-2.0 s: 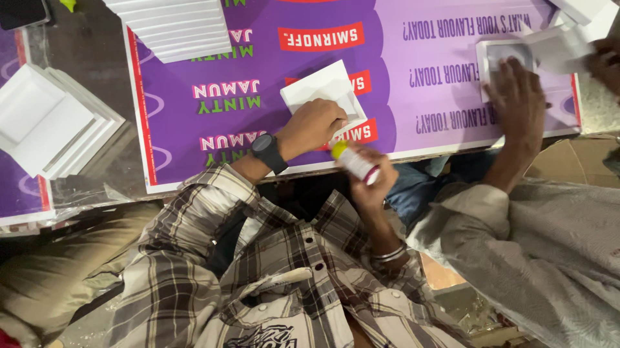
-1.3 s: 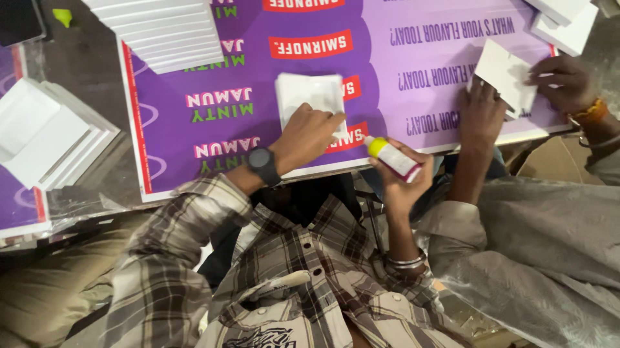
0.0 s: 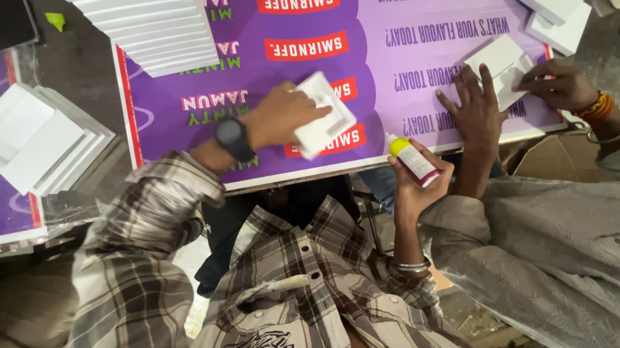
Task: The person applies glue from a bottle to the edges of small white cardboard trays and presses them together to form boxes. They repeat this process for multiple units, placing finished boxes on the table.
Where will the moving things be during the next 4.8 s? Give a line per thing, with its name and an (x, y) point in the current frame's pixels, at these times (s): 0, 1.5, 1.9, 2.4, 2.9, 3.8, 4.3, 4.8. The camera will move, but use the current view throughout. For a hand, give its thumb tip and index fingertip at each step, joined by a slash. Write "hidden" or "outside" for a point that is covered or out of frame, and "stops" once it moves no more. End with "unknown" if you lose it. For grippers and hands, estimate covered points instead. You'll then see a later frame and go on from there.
glue bottle with yellow top and magenta label: (413, 160) (377, 160) (345, 167) (420, 170) (407, 167) (344, 157) (354, 158) (388, 152)
white cardboard tray with flap: (321, 114) (321, 136) (322, 133) (318, 129) (288, 115) (288, 115) (285, 115) (278, 114)
left hand: (304, 140)/(332, 108) (338, 124)/(336, 101) (337, 123)/(329, 112) (334, 164)/(336, 132) (276, 160)/(295, 131) (297, 153)/(307, 135) (292, 149)/(306, 129) (323, 120)/(315, 84)
right hand: (391, 155)/(424, 154) (364, 153)/(384, 150) (348, 166)/(352, 157) (398, 164)/(431, 163) (385, 164)/(419, 159) (324, 160)/(351, 147) (334, 162)/(359, 149) (368, 152)/(395, 145)

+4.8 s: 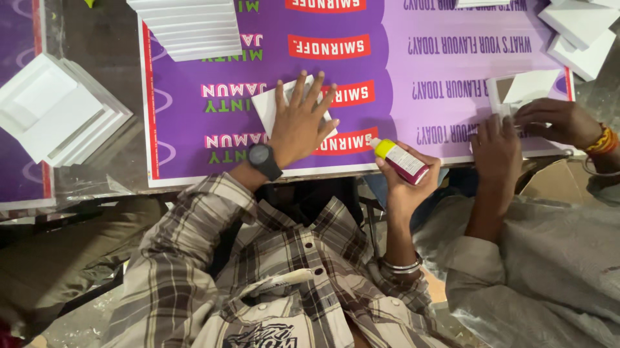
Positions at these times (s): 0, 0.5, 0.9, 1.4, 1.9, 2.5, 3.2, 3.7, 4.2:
glue bottle with yellow top and magenta label: (400, 159) (411, 159) (409, 148) (401, 145) (407, 146) (406, 146) (446, 143) (442, 141) (435, 147)
white cardboard tray with flap: (294, 111) (294, 111) (234, 114) (23, 90) (23, 106) (15, 108) (49, 104) stops
left hand: (337, 121)/(333, 85) (317, 149)/(317, 112) (266, 145)/(272, 109) (70, 135)/(72, 80) (90, 150)/(75, 101) (97, 136)/(63, 96) outside (323, 94)/(310, 49) (469, 1)/outside
right hand: (379, 157)/(407, 153) (389, 156)/(421, 153) (386, 145)/(422, 137) (378, 140)/(409, 135) (384, 145)/(418, 138) (383, 145)/(417, 136) (422, 139)/(456, 136) (421, 135)/(452, 136) (419, 136)/(446, 145)

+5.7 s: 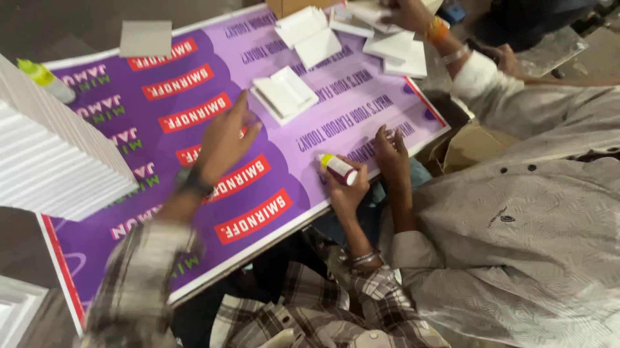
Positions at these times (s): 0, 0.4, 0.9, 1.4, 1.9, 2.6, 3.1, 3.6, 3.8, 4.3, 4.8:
glue bottle with yellow top and magenta label: (338, 169) (341, 164) (344, 157) (342, 166) (355, 166) (359, 161) (358, 162) (356, 163) (360, 159) (351, 155) (348, 162)
left hand: (259, 127)/(246, 94) outside outside (214, 235)/(188, 217) (253, 235)/(242, 216) (86, 216)/(107, 207) (171, 199)/(174, 204) (162, 209)/(178, 218) (176, 211)/(181, 215) (220, 160)/(202, 140) (227, 155)/(199, 128)
right hand: (322, 168)/(342, 161) (324, 163)/(346, 158) (325, 157)/(349, 149) (325, 164)/(348, 159) (340, 164)/(363, 160) (357, 153)/(369, 147) (355, 155)/(369, 148) (353, 155)/(365, 149) (357, 151)/(368, 146) (348, 145)/(360, 138) (343, 156)/(358, 145)

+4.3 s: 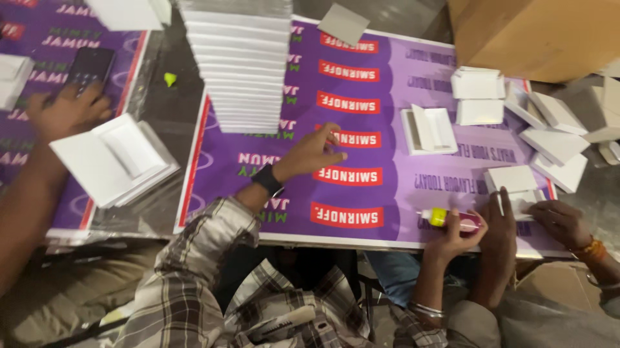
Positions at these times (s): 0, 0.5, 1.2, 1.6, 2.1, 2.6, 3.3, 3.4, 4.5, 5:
glue bottle with yellow top and magenta label: (452, 220) (446, 224) (441, 226) (440, 225) (438, 226) (438, 227) (441, 223) (444, 222) (291, 195) (227, 180)
left hand: (345, 154)/(338, 129) (341, 151)/(333, 116) (330, 147)/(344, 126) (333, 133)/(345, 118) (336, 128)/(353, 78) (330, 127)/(365, 80) (328, 206)/(357, 177) (331, 222)/(352, 187) (302, 203)/(298, 188) (248, 181)/(238, 168)
right hand: (456, 210)/(471, 211) (446, 216)/(465, 216) (443, 217)/(461, 218) (441, 218)/(459, 218) (439, 218)/(456, 219) (438, 219)/(456, 220) (446, 216)/(462, 217) (450, 216)/(464, 216) (365, 204)/(390, 183) (382, 209)/(394, 203)

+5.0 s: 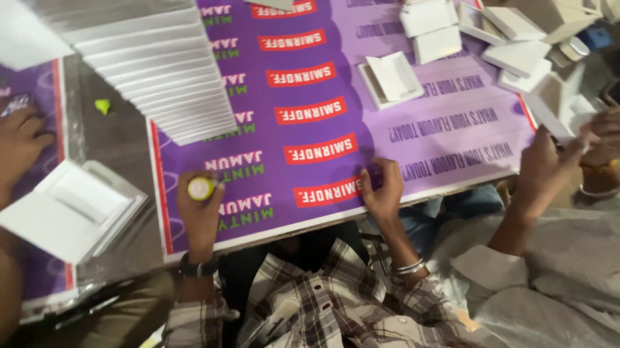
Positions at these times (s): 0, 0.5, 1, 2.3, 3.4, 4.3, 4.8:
glue bottle with yellow top and magenta label: (201, 190) (212, 188) (302, 178) (346, 193) (352, 200) (340, 202) (368, 195)
left hand: (223, 185)/(207, 175) (236, 181)/(223, 173) (329, 184)/(319, 168) (354, 197)/(352, 174) (325, 176)/(324, 177) (282, 176)/(282, 181) (215, 185)/(186, 163)
right hand: (365, 171)/(374, 161) (344, 181)/(352, 170) (275, 273)/(256, 214) (363, 199)/(343, 188) (351, 210)/(354, 194) (338, 214)/(342, 197) (377, 202)/(368, 191)

